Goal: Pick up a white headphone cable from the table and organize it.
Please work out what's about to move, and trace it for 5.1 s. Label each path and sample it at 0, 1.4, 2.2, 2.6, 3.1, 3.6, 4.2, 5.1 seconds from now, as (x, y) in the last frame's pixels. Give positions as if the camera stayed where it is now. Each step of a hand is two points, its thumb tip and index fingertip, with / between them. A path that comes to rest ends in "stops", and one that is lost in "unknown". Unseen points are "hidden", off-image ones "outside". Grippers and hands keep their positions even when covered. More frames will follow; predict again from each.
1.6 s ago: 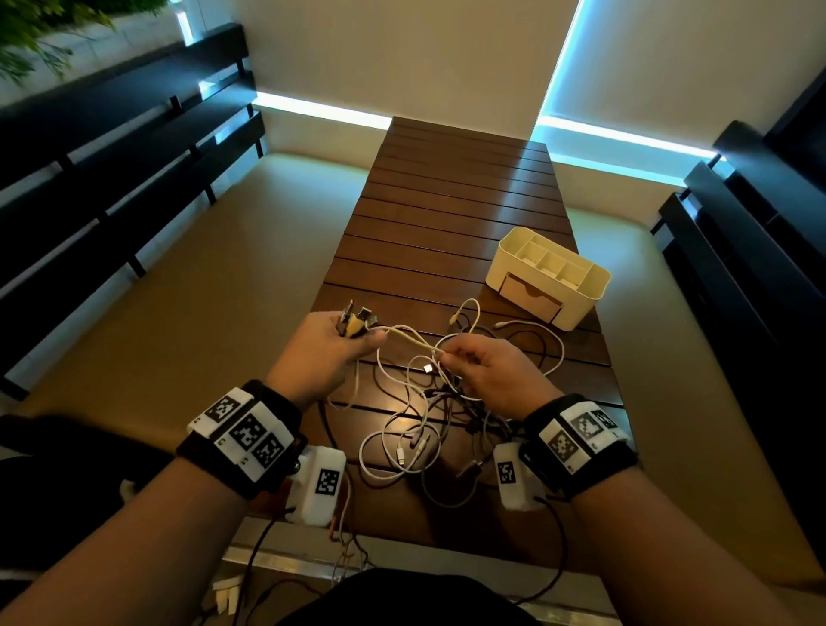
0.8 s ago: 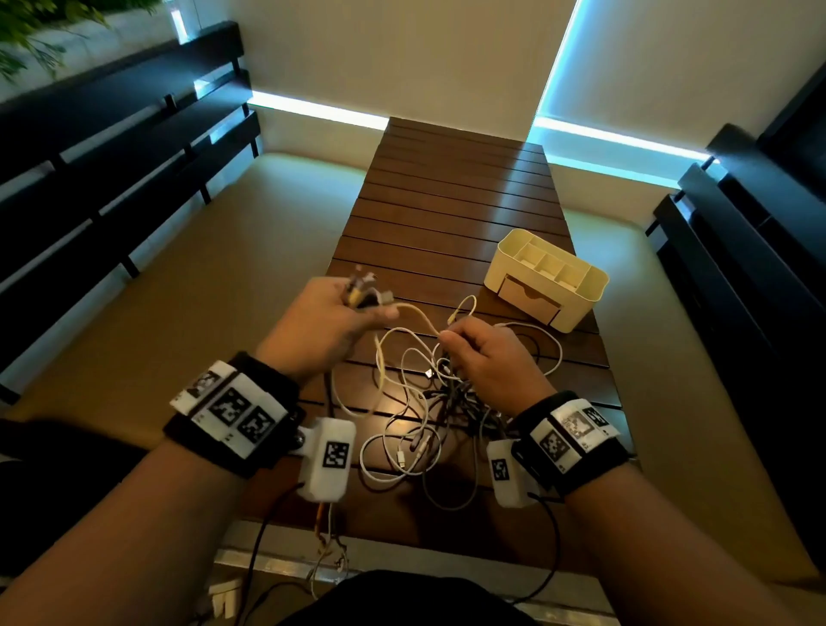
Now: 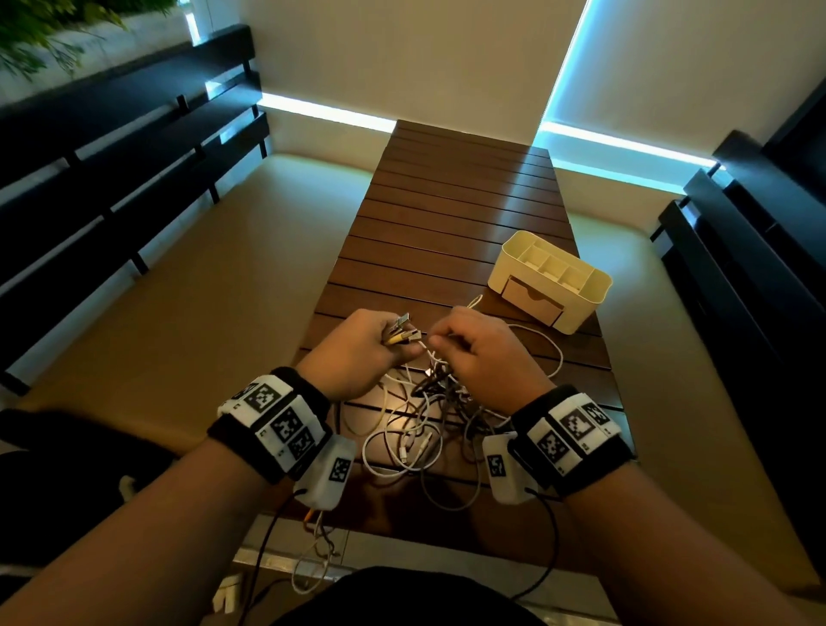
bundle of USB cables: (401, 334) (401, 296) (339, 269) (418, 330) (372, 273) (356, 293) (397, 321) (362, 325)
left hand: (424, 348)/(410, 356) (428, 301)/(413, 326) (370, 279)/(366, 280) (433, 340)/(416, 357) (401, 275)/(379, 307) (380, 299)/(379, 301) (405, 328)/(396, 341) (391, 336)/(363, 358)
right hand: (434, 338)/(429, 343) (438, 349)/(437, 360) (472, 321)/(468, 328) (444, 312)/(436, 317) (445, 325)/(450, 349) (460, 302)/(457, 320) (431, 330)/(433, 343) (441, 340)/(463, 306)

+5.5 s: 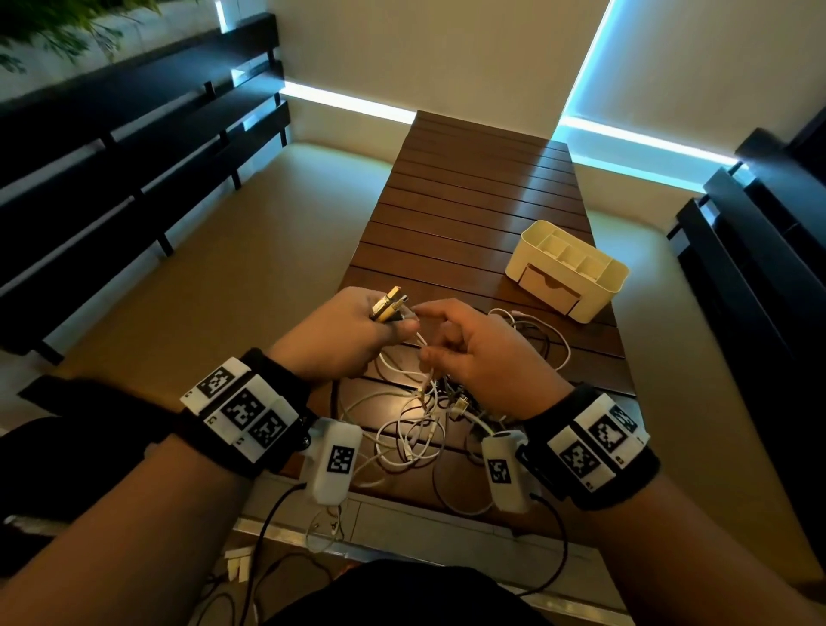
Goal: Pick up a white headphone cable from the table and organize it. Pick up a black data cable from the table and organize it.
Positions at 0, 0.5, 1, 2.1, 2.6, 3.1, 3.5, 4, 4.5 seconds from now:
bundle of USB cables: (390, 307) (359, 275) (395, 289) (399, 274) (371, 250) (369, 247) (391, 285) (406, 317) (382, 301)
left hand: (416, 322)/(402, 336) (374, 284)/(386, 284) (407, 295)/(417, 283) (401, 285)/(423, 281) (377, 255)/(399, 254) (376, 255)/(398, 255) (395, 293)/(414, 295) (409, 329)/(425, 340) (388, 312)/(402, 321)
right hand: (420, 350)/(411, 315) (453, 447)/(463, 448) (401, 417)/(397, 439) (426, 441)/(428, 423) (443, 518)/(445, 527) (426, 429)/(432, 392) (415, 410)/(409, 410) (451, 334)/(439, 326) (472, 393)/(463, 384)

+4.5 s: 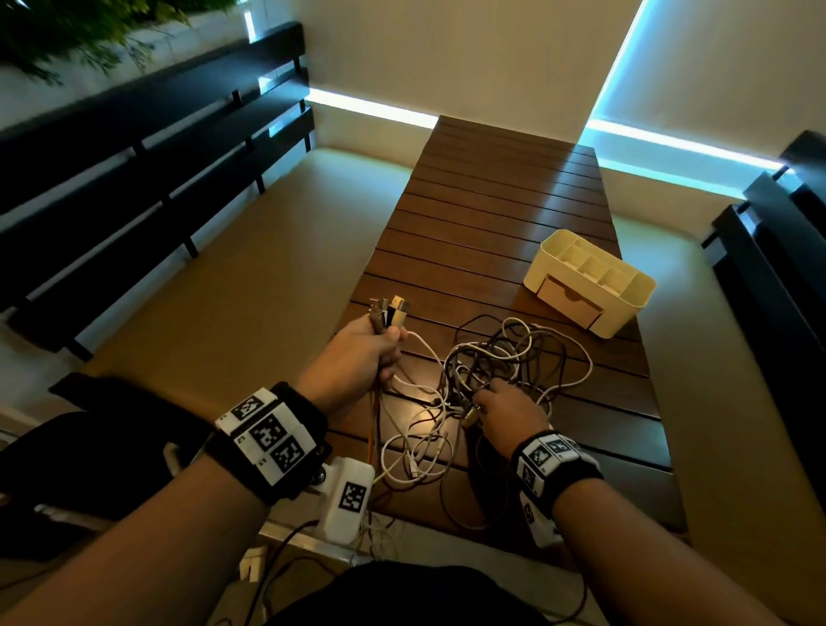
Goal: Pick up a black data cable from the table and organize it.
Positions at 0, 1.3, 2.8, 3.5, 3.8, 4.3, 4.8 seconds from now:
bundle of USB cables: (387, 316) (433, 315) (424, 314) (414, 314) (424, 329) (366, 298) (428, 330)
thick black data cable: (472, 381) (438, 346) (476, 343) (441, 363) (473, 337) (431, 336) (461, 330)
left hand: (394, 328)/(407, 338) (440, 321)/(456, 332) (451, 333)/(427, 349) (433, 326)/(424, 340) (442, 347)/(428, 363) (385, 311)/(381, 318) (453, 345)/(432, 361)
right hand: (483, 410)/(474, 400) (438, 336)/(451, 342) (459, 354)/(464, 354) (447, 370)/(446, 373) (455, 338)/(450, 340) (474, 346)/(474, 356) (456, 333)/(452, 338)

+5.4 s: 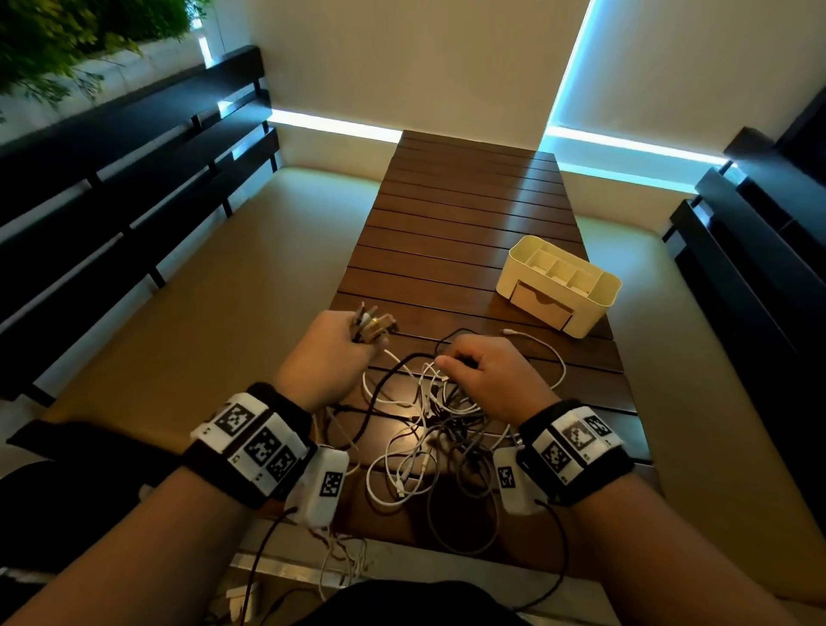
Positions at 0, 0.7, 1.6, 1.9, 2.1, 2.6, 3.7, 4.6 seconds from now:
bundle of USB cables: (369, 328) (358, 317) (376, 339) (406, 348) (362, 315) (369, 331) (421, 335) (359, 311)
thick black data cable: (400, 367) (413, 323) (424, 359) (423, 366) (413, 333) (393, 376) (452, 332) (417, 303)
left hand: (385, 338)/(377, 353) (380, 326)/(381, 334) (393, 351)/(388, 356) (426, 359)/(412, 375) (388, 323)/(383, 337) (405, 350)/(386, 352) (446, 351)/(434, 363) (382, 324)/(375, 339)
right hand: (437, 356)/(443, 370) (455, 347)/(450, 357) (454, 359)/(448, 363) (431, 352)/(421, 350) (449, 346)/(443, 353) (423, 370)/(419, 371) (449, 334)/(444, 330) (474, 323)/(465, 311)

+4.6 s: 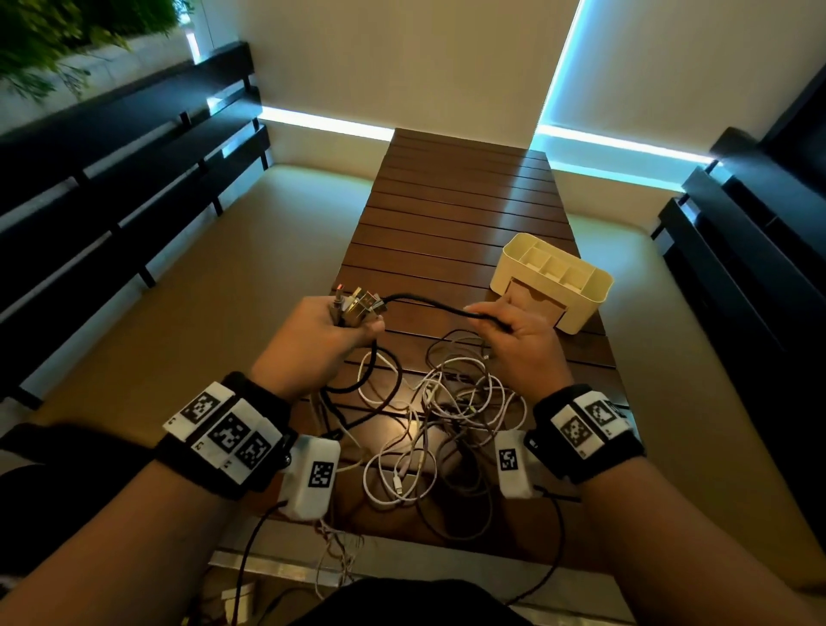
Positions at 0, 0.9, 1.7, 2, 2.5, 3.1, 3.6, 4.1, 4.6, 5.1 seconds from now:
bundle of USB cables: (357, 307) (297, 268) (384, 358) (386, 351) (346, 311) (385, 316) (401, 354) (423, 360) (417, 365) (411, 356)
thick black data cable: (416, 299) (398, 312) (417, 430) (420, 440) (390, 460) (412, 458) (403, 456) (407, 455) (406, 457) (402, 447)
left hand: (381, 320)/(374, 336) (326, 280)/(317, 295) (407, 386)/(397, 398) (413, 375)/(402, 389) (374, 328)/(367, 330) (388, 336)/(411, 329) (406, 364)/(426, 372) (433, 384)/(452, 385) (433, 378)/(425, 391) (426, 365)/(423, 370)
right hand: (472, 319)/(463, 307) (506, 388)/(502, 396) (429, 393)/(430, 383) (443, 379)/(445, 381) (455, 490)/(458, 495) (373, 448)/(366, 458) (410, 444)/(399, 405) (424, 368)/(419, 317) (463, 338)/(448, 316) (473, 404)/(466, 399)

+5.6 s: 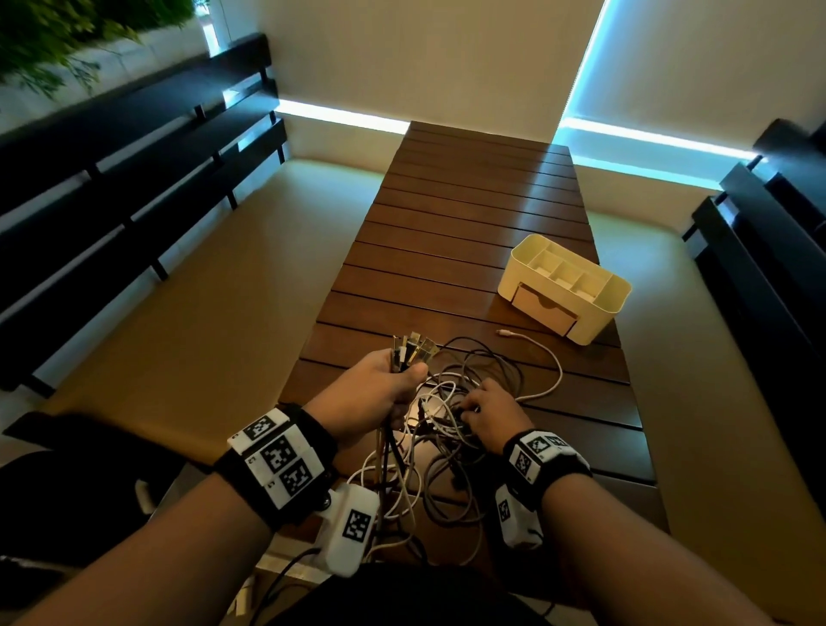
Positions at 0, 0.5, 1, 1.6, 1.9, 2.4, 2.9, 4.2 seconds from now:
bundle of USB cables: (409, 354) (411, 333) (394, 332) (402, 329) (407, 331) (398, 315) (364, 288) (346, 327)
thick black data cable: (390, 449) (402, 428) (393, 436) (396, 435) (396, 437) (393, 444) (375, 418) (328, 433)
tangle of white and black cables: (447, 416) (506, 422) (426, 476) (377, 488) (377, 499) (350, 555) (301, 543) hidden
left hand: (425, 366)/(417, 374) (425, 343)/(426, 355) (411, 343)/(410, 355) (412, 335)/(424, 340) (417, 336)/(431, 332) (404, 323)/(420, 329) (380, 292)/(391, 302) (367, 340)/(371, 353)
right hand: (462, 410)/(459, 409) (472, 341)/(465, 338) (487, 407)/(496, 421) (427, 350)/(422, 346) (432, 340)/(428, 337) (417, 383)/(405, 374) (441, 405)/(442, 414) (453, 371)/(449, 388)

